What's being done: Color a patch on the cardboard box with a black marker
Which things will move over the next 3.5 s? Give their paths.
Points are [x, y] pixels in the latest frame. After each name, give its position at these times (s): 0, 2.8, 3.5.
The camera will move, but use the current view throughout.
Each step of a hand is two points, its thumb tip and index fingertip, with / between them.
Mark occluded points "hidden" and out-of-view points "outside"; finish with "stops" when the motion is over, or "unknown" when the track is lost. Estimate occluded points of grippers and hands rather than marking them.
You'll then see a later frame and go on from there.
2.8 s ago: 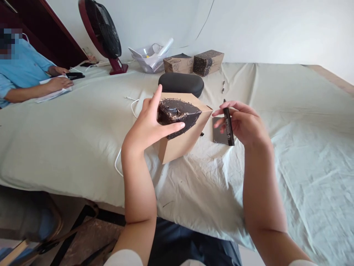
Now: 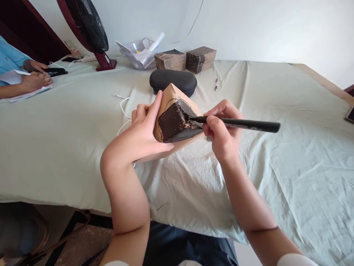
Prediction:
cardboard box with black patch: [176, 122] [183, 119] [189, 115]
black marker: [235, 123] [239, 113] [234, 135]
black marker cap: hidden [219, 100] [169, 114]
left hand: [174, 146]/[161, 92] [170, 138]/[160, 98] [167, 110]/[162, 108]
right hand: [205, 115]/[210, 123] [216, 106]/[231, 102] [217, 126]/[210, 117]

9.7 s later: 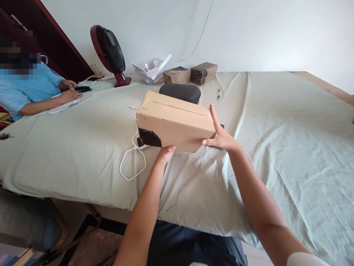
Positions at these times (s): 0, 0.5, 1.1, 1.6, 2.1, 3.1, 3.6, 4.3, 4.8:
cardboard box with black patch: [176, 123] [186, 117] [186, 117] [187, 123] [186, 123] [193, 134] [203, 121] [200, 123] [200, 124]
left hand: [175, 146]/[178, 137] [167, 139]/[161, 137] [168, 139]/[161, 135] [168, 138]/[160, 134] [149, 134]/[167, 131] [169, 149]/[168, 129] [187, 156]/[181, 134] [182, 147]/[162, 127] [174, 146]/[157, 125]
right hand: [201, 142]/[206, 105] [211, 146]/[230, 88] [208, 147]/[230, 86] [228, 117]/[229, 90] [214, 133]/[221, 93] [210, 140]/[219, 99] [216, 136]/[231, 85] [211, 143]/[227, 93] [207, 152]/[225, 91]

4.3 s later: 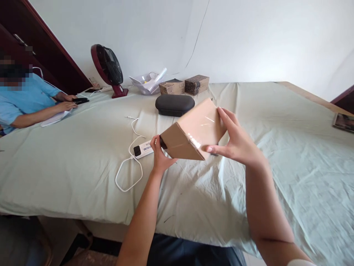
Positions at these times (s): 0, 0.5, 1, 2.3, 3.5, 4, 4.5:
cardboard box with black patch: [194, 132] [193, 133] [183, 128] [185, 138] [193, 147] [195, 146] [195, 150]
left hand: [178, 155]/[158, 136] [170, 154]/[153, 134] [165, 148]/[169, 141] [172, 154]/[165, 141] unknown
right hand: [203, 150]/[215, 105] [200, 158]/[213, 103] [204, 152]/[210, 107] [202, 151]/[211, 106] [209, 170]/[219, 141] [210, 167]/[216, 146] unknown

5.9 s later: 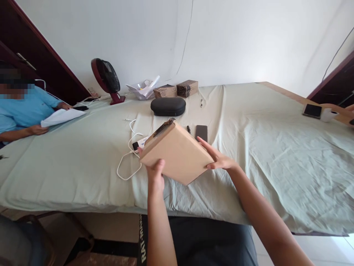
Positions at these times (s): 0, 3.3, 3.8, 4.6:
left hand: [161, 158]/[143, 147] [163, 163]/[161, 146] [154, 165]/[152, 148] [156, 162]/[151, 145]
right hand: [206, 168]/[196, 139] [196, 174]/[193, 141] [187, 181]/[186, 147] [189, 149]/[186, 143]

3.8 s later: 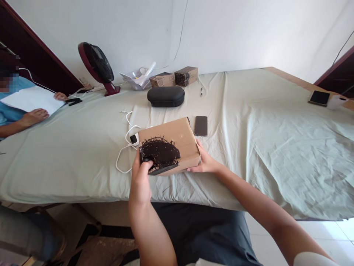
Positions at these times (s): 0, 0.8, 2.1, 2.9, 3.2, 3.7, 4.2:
left hand: [151, 158]/[149, 141] [154, 155]/[148, 138] [156, 152]/[148, 137] [155, 151]/[144, 137] [155, 150]/[146, 137] [153, 148]/[149, 137] [149, 149]/[153, 141]
right hand: [187, 173]/[185, 139] [188, 141]/[186, 135] [185, 132]/[184, 129] stops

